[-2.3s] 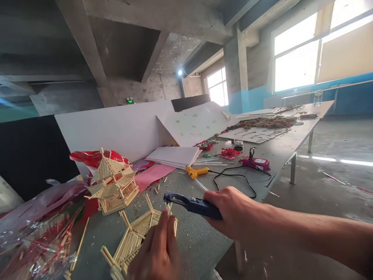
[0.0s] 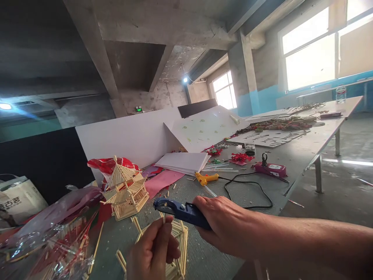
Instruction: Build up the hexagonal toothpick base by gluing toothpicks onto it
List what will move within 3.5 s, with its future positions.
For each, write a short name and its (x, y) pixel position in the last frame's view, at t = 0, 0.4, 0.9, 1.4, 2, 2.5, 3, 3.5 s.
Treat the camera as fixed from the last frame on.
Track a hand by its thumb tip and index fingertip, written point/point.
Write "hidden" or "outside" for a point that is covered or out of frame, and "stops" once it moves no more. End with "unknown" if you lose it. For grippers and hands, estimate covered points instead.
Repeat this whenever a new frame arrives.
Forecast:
blue cutting pliers: (183, 212) (184, 213) (184, 212) (185, 191) (165, 191) (172, 198) stops
short wooden stick: (164, 219) (165, 220) (165, 219) (161, 208) (146, 205) (147, 209) (148, 207) (158, 217)
left hand: (171, 223)/(172, 222) (172, 222)/(172, 222) (172, 221)/(169, 220) (167, 212)/(173, 215) (147, 209)/(147, 211) (147, 213)/(147, 214) (146, 214)/(147, 216) (154, 217)/(157, 220)
right hand: (201, 225)/(204, 222) (202, 227)/(205, 223) (201, 226)/(204, 223) (195, 204)/(199, 203) (168, 200)/(173, 193) (161, 193)/(165, 190) (153, 206)/(154, 207) (166, 204)/(164, 205)

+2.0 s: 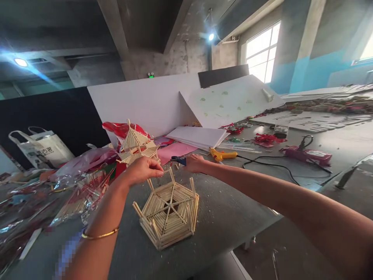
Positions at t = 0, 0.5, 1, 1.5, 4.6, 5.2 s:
blue cutting pliers: (181, 161) (188, 168) stops
short wooden stick: (162, 170) (162, 174) (163, 173) (172, 182) (192, 198) (203, 209)
yellow hot glue gun: (221, 155) (221, 155) (221, 155) (221, 155) (217, 154) (230, 154)
left hand: (164, 174)/(163, 176) (162, 177)/(162, 179) (161, 178)/(162, 181) (169, 182)/(171, 185) (196, 197)/(193, 201) (209, 217)/(205, 222)
right hand: (182, 169)/(186, 164) (175, 162)/(179, 160) (169, 173)/(169, 173) (180, 173)/(178, 173) (217, 160)/(216, 156) (210, 182)/(204, 186)

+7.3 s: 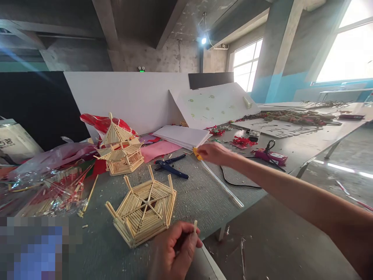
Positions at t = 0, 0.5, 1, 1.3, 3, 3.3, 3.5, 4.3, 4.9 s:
short wooden stick: (195, 228) (189, 225) (171, 209) (171, 209) (141, 193) (141, 190) (143, 191) (152, 191) (151, 189)
yellow hot glue gun: (198, 153) (199, 149) (221, 168) (220, 197) (233, 206) (219, 221) (215, 217) (214, 215) hidden
left hand: (197, 233)/(199, 237) (190, 231)/(190, 233) (170, 214)/(167, 214) (171, 215)/(167, 216) (137, 188)/(138, 194) (135, 186)/(137, 187) (135, 187)/(137, 188) (144, 189)/(144, 191) (143, 189)/(143, 192)
right hand: (203, 158)/(199, 158) (199, 154)/(198, 151) (243, 185)/(222, 182) (244, 231)/(226, 207) (243, 235)/(223, 206) (225, 255)/(214, 209) (225, 252)/(213, 208) (213, 237)/(212, 204) (213, 233)/(215, 203)

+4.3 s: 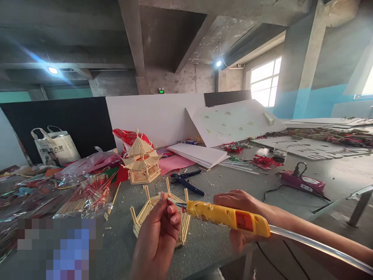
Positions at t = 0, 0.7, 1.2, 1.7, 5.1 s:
short wooden stick: (172, 200) (171, 199) (164, 199) (159, 194) hidden
yellow hot glue gun: (228, 217) (226, 214) (212, 157) (217, 175) (217, 175)
left hand: (165, 197)/(166, 199) (164, 198)/(165, 200) (162, 191)/(162, 197) (162, 186)/(161, 189) unknown
right hand: (230, 254)/(229, 221) (230, 244)/(231, 219) (215, 166)/(217, 162) unknown

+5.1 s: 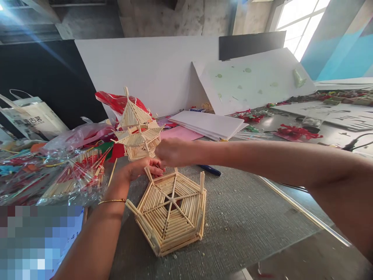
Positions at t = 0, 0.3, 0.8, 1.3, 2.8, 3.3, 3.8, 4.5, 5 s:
hexagonal toothpick base: (171, 208) (171, 208) (171, 208) (171, 208) (171, 208) (171, 208) (171, 208) (178, 203) (177, 206)
right hand: (162, 163)/(166, 163) (185, 157)/(182, 153) (179, 179)/(175, 175) (176, 177)/(174, 174) (175, 181)/(172, 176) (180, 178)/(176, 171) (226, 218)/(215, 217) (188, 162)/(187, 167) (155, 198)/(159, 202)

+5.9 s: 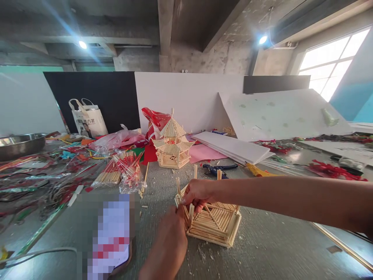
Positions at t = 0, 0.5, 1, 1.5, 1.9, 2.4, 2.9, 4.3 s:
hexagonal toothpick base: (210, 215) (210, 215) (210, 215) (210, 215) (210, 215) (210, 215) (210, 215) (199, 204)
right hand: (182, 205)/(184, 207) (185, 206)/(185, 205) (186, 205)/(185, 207) (189, 214)/(188, 214) (189, 214)/(189, 213) (188, 206)/(187, 211) (200, 191)/(200, 195) (226, 190)/(222, 194)

